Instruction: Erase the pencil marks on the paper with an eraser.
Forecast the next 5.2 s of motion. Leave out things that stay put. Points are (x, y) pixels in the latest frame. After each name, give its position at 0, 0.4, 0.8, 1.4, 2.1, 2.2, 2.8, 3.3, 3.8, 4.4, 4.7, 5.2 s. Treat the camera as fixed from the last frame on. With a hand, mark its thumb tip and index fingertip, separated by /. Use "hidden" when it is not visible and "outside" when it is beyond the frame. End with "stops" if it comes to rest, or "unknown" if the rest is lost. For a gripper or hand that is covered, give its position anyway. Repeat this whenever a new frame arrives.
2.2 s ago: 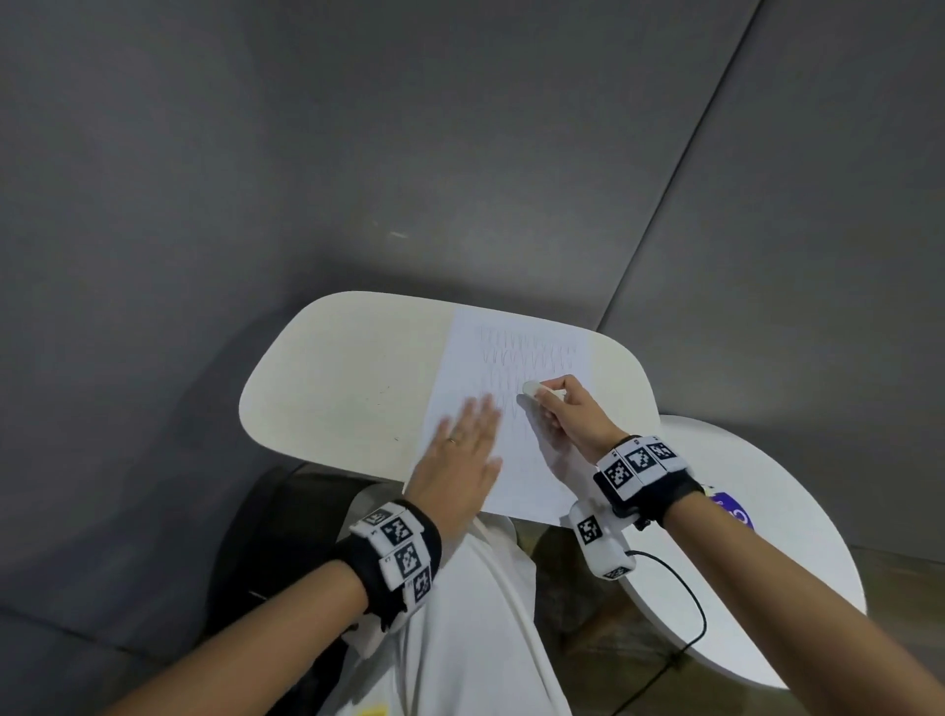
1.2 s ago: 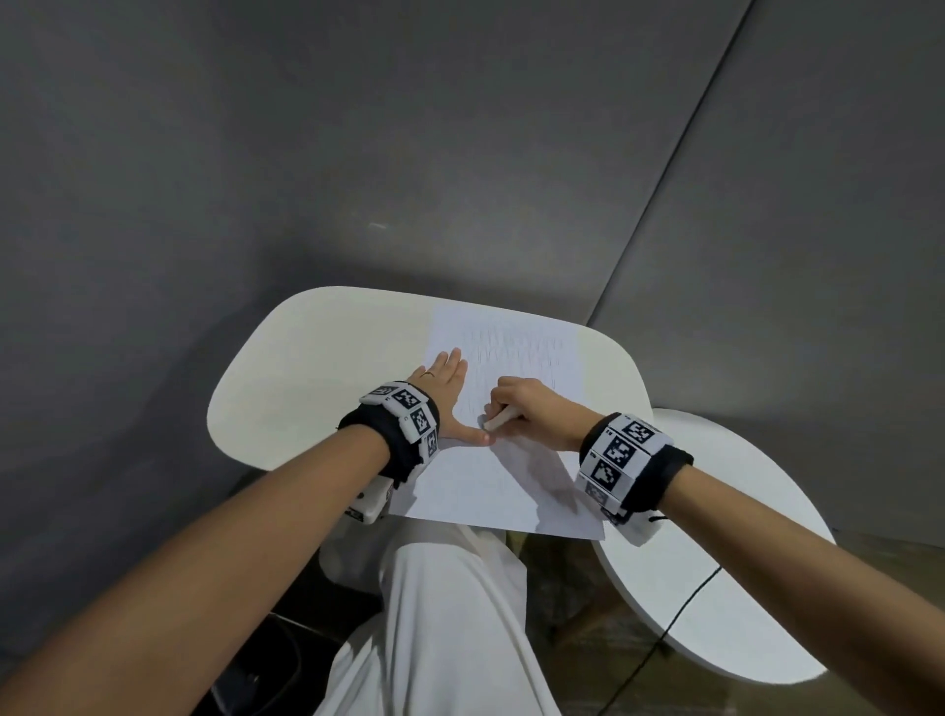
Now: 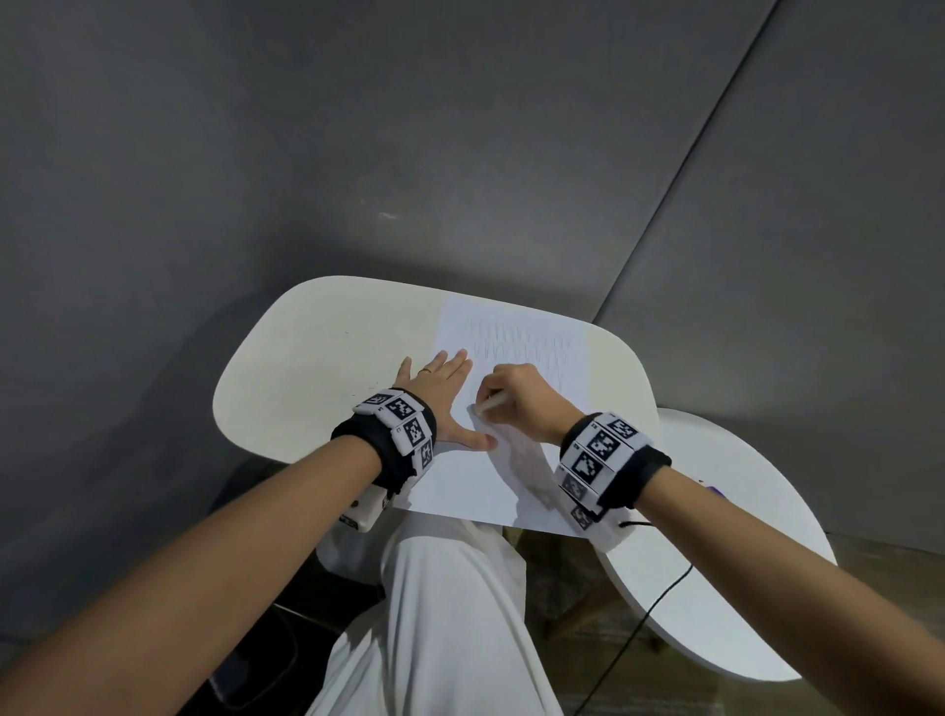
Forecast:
small white eraser: (489, 403) (482, 393) (474, 380) (526, 378) (549, 398) (548, 398) (500, 391) (508, 382) (510, 355) (502, 397) (496, 353) (493, 388)
white paper sheet with pencil marks: (505, 407) (505, 407) (505, 407) (506, 433) (511, 441) stops
left hand: (493, 442)/(469, 358) (494, 445)/(470, 359) (498, 446)/(464, 338) (499, 469)/(471, 366) (475, 459)/(470, 412) (445, 424)/(418, 384) (504, 430)/(465, 352) (513, 435)/(471, 354) (512, 438)/(472, 356) (510, 444)/(464, 353) stops
right hand: (492, 407)/(486, 413) (486, 398)/(480, 404) (478, 386)/(472, 390) (512, 380)/(518, 383) (539, 395)/(547, 401) (539, 396)/(546, 401) (497, 399)/(500, 395) (505, 393)/(511, 386) (507, 362)/(514, 361) (495, 409)/(503, 404) (495, 361)/(502, 359) (483, 401)/(493, 394)

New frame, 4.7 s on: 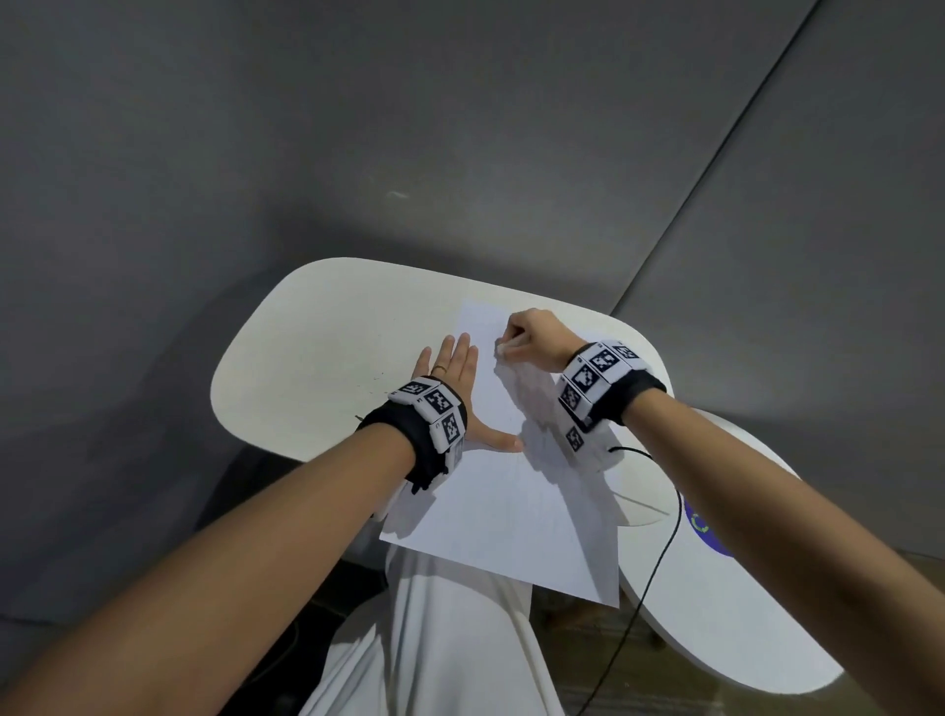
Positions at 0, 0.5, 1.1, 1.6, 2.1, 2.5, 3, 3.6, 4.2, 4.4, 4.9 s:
small white eraser: (508, 345) (503, 383) (496, 360) (497, 348) (501, 351) (505, 346) (513, 384) (538, 372) (558, 393) stops
white paper sheet with pencil marks: (518, 440) (518, 440) (518, 440) (518, 440) (518, 440) (518, 440) (518, 440) (518, 440) (530, 469) stops
left hand: (519, 443)/(473, 344) (518, 446)/(471, 345) (519, 445)/(470, 344) (519, 449)/(472, 344) (518, 447)/(472, 343) (520, 448)/(471, 345) (521, 446)/(470, 344) (519, 444)/(468, 348) (536, 481)/(529, 420) (501, 425)/(470, 374) (544, 440)/(551, 394)
right hand: (506, 354)/(514, 353) (493, 396)/(503, 389) (487, 374)/(496, 366) (489, 360)/(501, 355) (494, 364)/(503, 358) (499, 359)/(508, 354) (504, 397)/(514, 392) (527, 378)/(540, 385) (557, 388)/(567, 398) (557, 388)/(566, 397) (566, 382)/(575, 396)

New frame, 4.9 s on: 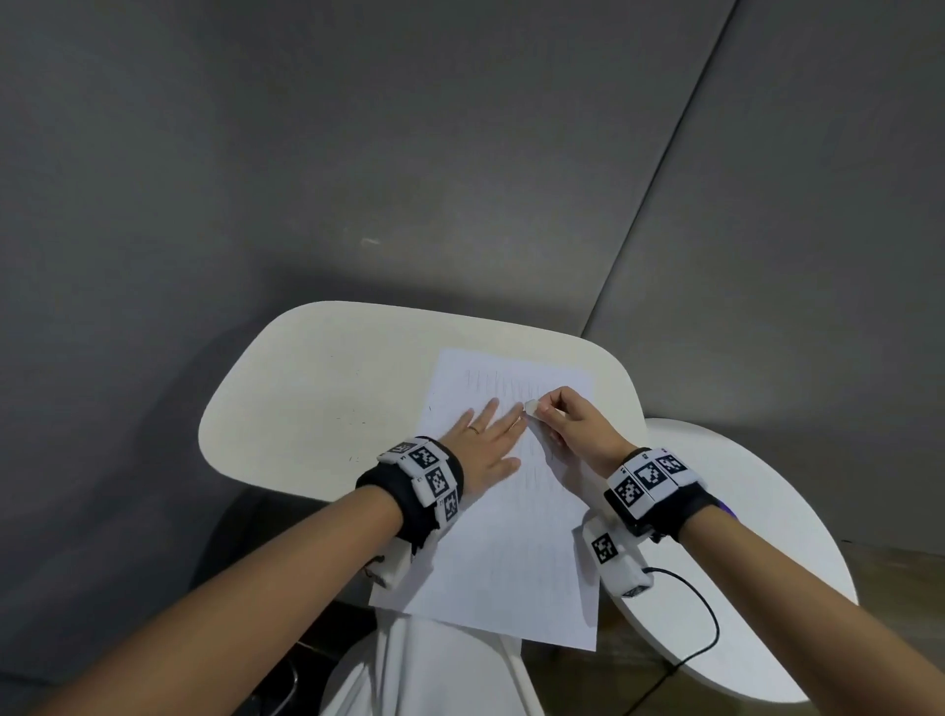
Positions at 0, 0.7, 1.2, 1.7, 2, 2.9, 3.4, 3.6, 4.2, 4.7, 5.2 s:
small white eraser: (533, 407) (496, 385) (500, 381) (498, 365) (489, 362) (479, 379) (464, 362) (467, 375) (472, 372) (495, 393) (540, 382)
left hand: (517, 456)/(523, 412) (503, 427)/(453, 366) (511, 430)/(457, 366) (512, 431)/(451, 365) (513, 432)/(453, 365) (512, 439)/(447, 364) (513, 444)/(444, 362) (513, 445)/(445, 364) (513, 446)/(446, 364) (510, 444)/(445, 367) (464, 405)/(429, 365)
right hand: (535, 400)/(544, 412) (488, 392)/(497, 388) (500, 388)/(503, 382) (499, 370)/(499, 371) (490, 366)/(491, 368) (480, 387)/(479, 385) (468, 369)/(466, 369) (475, 386)/(470, 383) (471, 379)/(471, 378) (493, 395)/(490, 394) (536, 380)/(540, 387)

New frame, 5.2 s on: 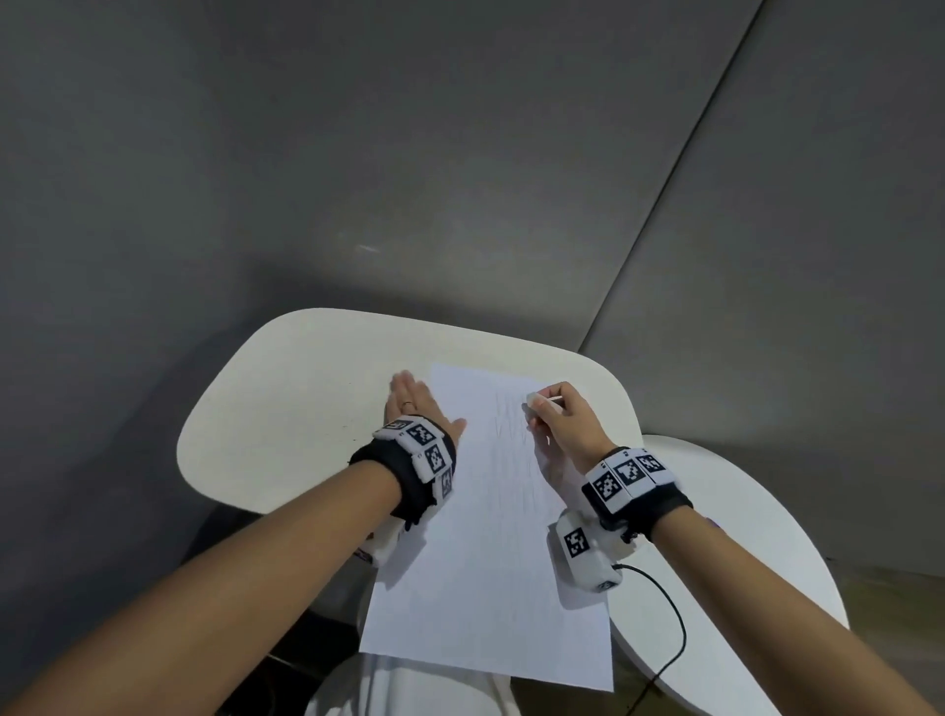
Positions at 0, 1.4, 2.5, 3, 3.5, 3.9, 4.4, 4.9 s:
small white eraser: (537, 400) (536, 402) (495, 370) (488, 386) (539, 396) (538, 396) (517, 409) (516, 421)
left hand: (459, 421)/(423, 378) (459, 471)/(472, 427) (508, 442)/(468, 376) (509, 442)/(468, 374) (505, 440)/(470, 378) (467, 408)/(445, 364) (513, 474)/(473, 385) (518, 471)/(473, 385)
right hand: (534, 398)/(537, 405) (534, 396)/(539, 403) (494, 376)/(492, 378) (484, 390)/(488, 389) (532, 395)/(538, 400) (533, 396)/(541, 402) (513, 418)/(517, 415) (517, 428)/(517, 428)

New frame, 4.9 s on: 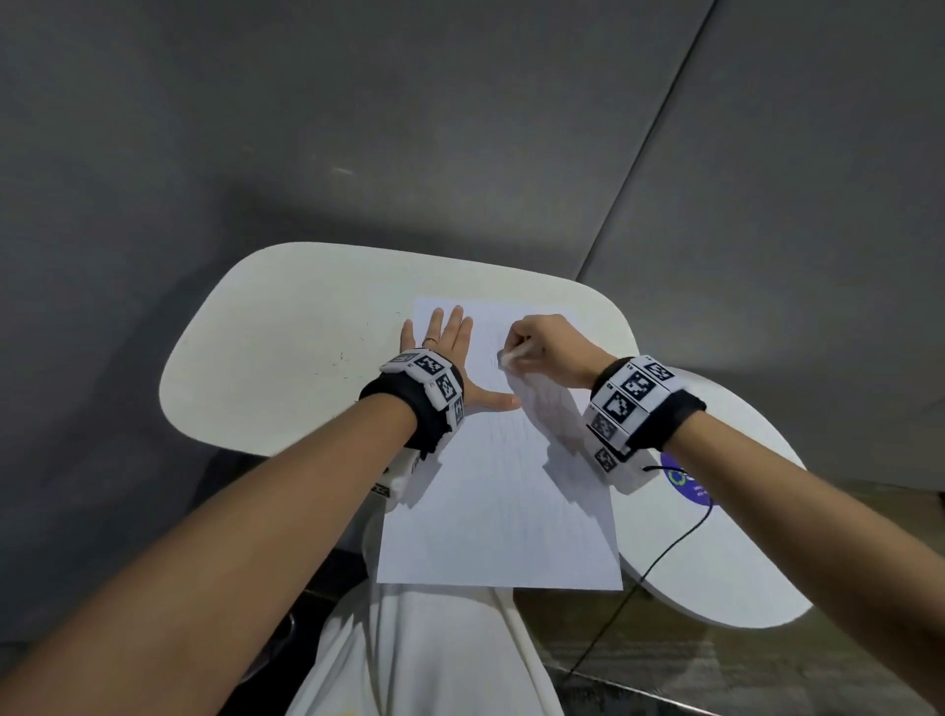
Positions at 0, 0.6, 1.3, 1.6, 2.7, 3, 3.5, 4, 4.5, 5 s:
small white eraser: (514, 353) (502, 322) (498, 329) (497, 343) (501, 332) (544, 336) (548, 333) (540, 328) (506, 308) (500, 313)
left hand: (517, 403)/(467, 318) (519, 405)/(475, 316) (520, 407)/(468, 315) (522, 407)/(468, 314) (519, 411)/(469, 318) (513, 396)/(467, 319) (525, 375)/(523, 331) (514, 365)/(472, 304) (524, 377)/(469, 309) (522, 382)/(470, 310)
right hand: (515, 359)/(515, 360) (505, 333)/(500, 333) (500, 344)/(497, 340) (499, 355)/(495, 351) (499, 345)/(495, 342) (541, 340)/(544, 346) (546, 332)/(554, 334) (534, 327)/(539, 330) (508, 313)/(505, 317) (499, 322)/(496, 320)

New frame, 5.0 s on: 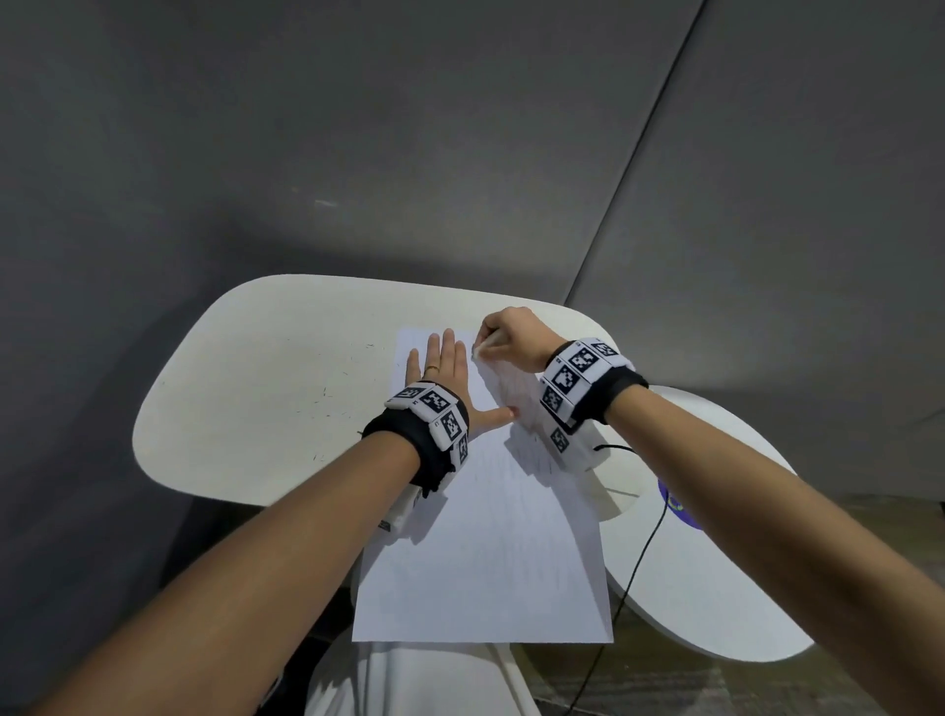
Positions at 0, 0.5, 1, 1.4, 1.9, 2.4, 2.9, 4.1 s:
small white eraser: (487, 343) (530, 353) (528, 351) (528, 355) (523, 382) (525, 389) (510, 385) (510, 350)
left hand: (512, 412)/(458, 339) (514, 403)/(478, 339) (503, 392)/(505, 350) (482, 390)/(460, 337) (524, 422)/(473, 343) (529, 429)/(480, 345) stops
right hand: (487, 351)/(484, 349) (523, 356)/(531, 361) (531, 348)/(536, 349) (521, 354)/(530, 354) (522, 392)/(520, 389) (526, 400)/(520, 398) (511, 400)/(507, 395) (511, 362)/(507, 360)

